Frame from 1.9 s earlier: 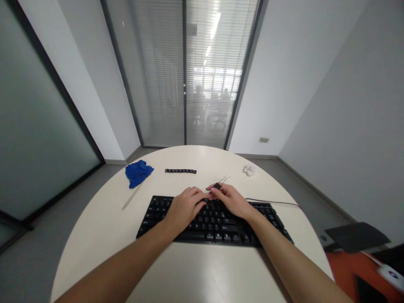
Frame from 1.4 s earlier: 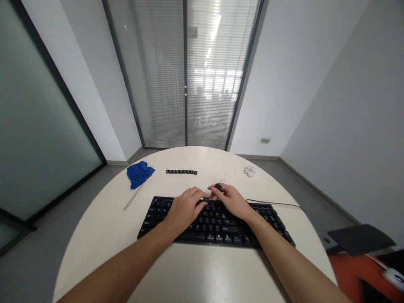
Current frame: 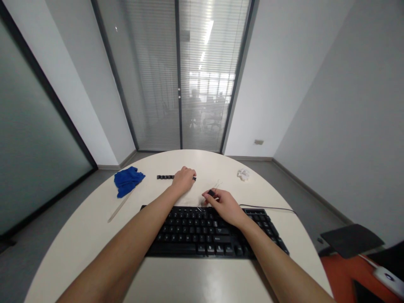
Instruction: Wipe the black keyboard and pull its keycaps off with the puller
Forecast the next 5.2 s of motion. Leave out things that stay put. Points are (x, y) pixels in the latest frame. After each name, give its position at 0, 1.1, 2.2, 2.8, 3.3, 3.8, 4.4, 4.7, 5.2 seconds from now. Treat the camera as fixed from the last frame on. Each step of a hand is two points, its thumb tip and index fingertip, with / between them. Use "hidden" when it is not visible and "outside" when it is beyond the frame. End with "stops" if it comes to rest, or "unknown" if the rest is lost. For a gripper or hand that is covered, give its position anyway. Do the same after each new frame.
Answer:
wire keycap puller with black handle: (211, 194) (211, 194) (217, 192) (210, 197) (215, 191) (213, 191) (214, 191) (215, 189) (217, 188)
black keycap: hidden hidden hidden hidden (209, 208) (203, 205) (204, 205) (205, 204) (200, 201)
left hand: (193, 180)/(196, 177) (191, 178)/(194, 174) (198, 195)/(202, 189) (201, 207)/(203, 210) (206, 209)/(207, 209) (204, 207)/(206, 205) (204, 208)/(209, 204) (206, 207)/(210, 203) (199, 203)/(203, 200)
right hand: (204, 194)/(203, 199) (204, 195)/(203, 201) (211, 195)/(212, 201) (206, 201)/(207, 207) (209, 195)/(211, 202) (207, 194)/(206, 200) (207, 194)/(206, 199) (208, 191)/(208, 197) (210, 190)/(211, 197)

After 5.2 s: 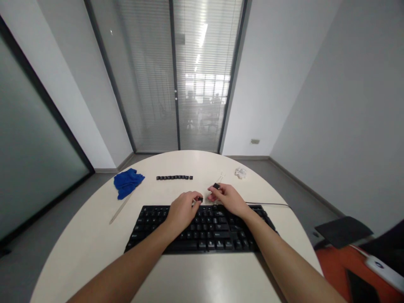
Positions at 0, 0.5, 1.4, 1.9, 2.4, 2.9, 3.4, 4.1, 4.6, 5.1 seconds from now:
black keyboard: (203, 229) (203, 229) (203, 229) (203, 229) (203, 229) (198, 228) (193, 229) stops
black keycap: (200, 199) (200, 181) (196, 177) stops
left hand: (199, 201)/(202, 198) (199, 183)/(200, 181) (196, 178)/(196, 177) (195, 179)/(196, 177) (195, 179)/(197, 175) (204, 197)/(208, 194) (202, 203)/(204, 204) (204, 204)/(206, 199) (205, 205)/(210, 201) (205, 204)/(209, 201)
right hand: (209, 188)/(210, 195) (209, 189)/(210, 196) (210, 189)/(209, 196) (210, 189)/(210, 196) (212, 187)/(212, 195) (215, 195)/(215, 202) (208, 200)/(210, 205) (208, 192)/(208, 201) stops

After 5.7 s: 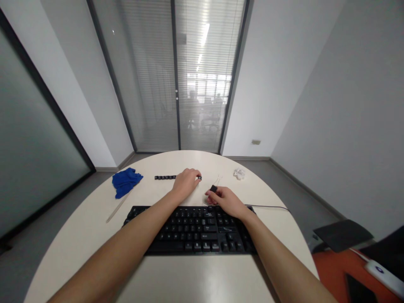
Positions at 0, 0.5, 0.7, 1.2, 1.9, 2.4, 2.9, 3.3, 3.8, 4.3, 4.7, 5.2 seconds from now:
black keycap: hidden hidden hidden hidden hidden hidden hidden (203, 202) (200, 202) (199, 203) (200, 203) (200, 183)
left hand: (199, 180)/(200, 178) (197, 178)/(199, 177) (199, 180)/(200, 176) (197, 178)/(198, 175) (201, 195)/(203, 189) (199, 207)/(201, 209) (200, 208)/(202, 209) (201, 207)/(202, 202) (199, 205)/(202, 200) (200, 206)/(205, 202) (199, 206)/(203, 202) (199, 187)/(200, 183)

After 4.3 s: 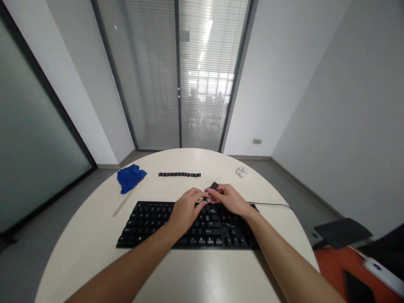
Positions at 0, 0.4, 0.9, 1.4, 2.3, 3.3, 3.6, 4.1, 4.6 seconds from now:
wire keycap puller with black handle: (214, 186) (218, 182) (221, 183) (220, 184) (220, 184) (220, 184) (220, 184) (231, 182) (218, 188)
black keycap: (205, 199) (206, 199) (204, 180) (205, 173) (204, 174) stops
left hand: (205, 202)/(209, 198) (205, 202)/(208, 198) (203, 184)/(204, 180) (205, 174)/(206, 173) (205, 177)/(204, 173) (204, 177)/(205, 175) (203, 176)/(205, 173) (227, 214)/(220, 200) (212, 213)/(209, 206)
right hand: (207, 191)/(207, 198) (211, 185)/(212, 193) (214, 185)/(214, 192) (214, 186)/(214, 193) (214, 186)/(214, 193) (214, 186)/(214, 194) (214, 186)/(215, 194) (223, 184)/(225, 193) (213, 191)/(212, 198)

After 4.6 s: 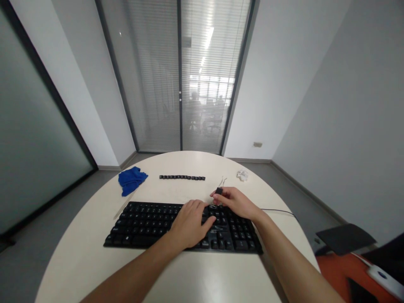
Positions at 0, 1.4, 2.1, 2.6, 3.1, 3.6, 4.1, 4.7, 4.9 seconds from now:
wire keycap puller with black handle: (219, 191) (217, 190) (216, 192) (216, 191) (219, 194) (218, 201) (217, 188) (215, 177) (215, 177)
black keycap: hidden (208, 203) (206, 203) (207, 204) (204, 199) (205, 199) (210, 188) (208, 178) (208, 178)
left hand: (213, 217)/(210, 209) (208, 207)/(207, 205) (205, 205)/(205, 204) (206, 209)/(210, 204) (203, 202)/(204, 199) (201, 200)/(202, 196) (204, 209)/(205, 204) stops
right hand: (214, 195)/(213, 201) (211, 194)/(210, 198) (210, 196)/(209, 201) (209, 195)/(207, 192) (213, 194)/(209, 193) (208, 201)/(204, 195) (212, 189)/(210, 186) (212, 181)/(210, 178) (210, 181)/(209, 177)

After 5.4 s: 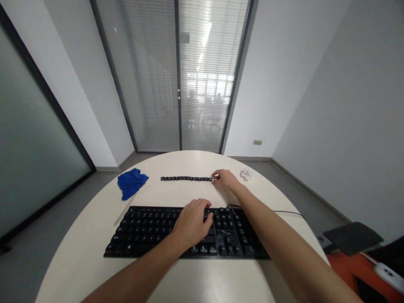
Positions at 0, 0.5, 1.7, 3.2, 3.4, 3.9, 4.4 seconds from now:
wire keycap puller with black handle: (218, 177) (237, 185) (227, 196) (229, 193) (230, 191) (224, 198) (225, 197)
black keycap: hidden hidden hidden (224, 209) (223, 205) (213, 207) (215, 207)
right hand: (214, 183)/(212, 176) (227, 182)/(221, 182) (223, 200)/(223, 203) (223, 198)/(223, 204) (224, 196)/(222, 201) (217, 203)/(212, 202) (218, 201)/(216, 208)

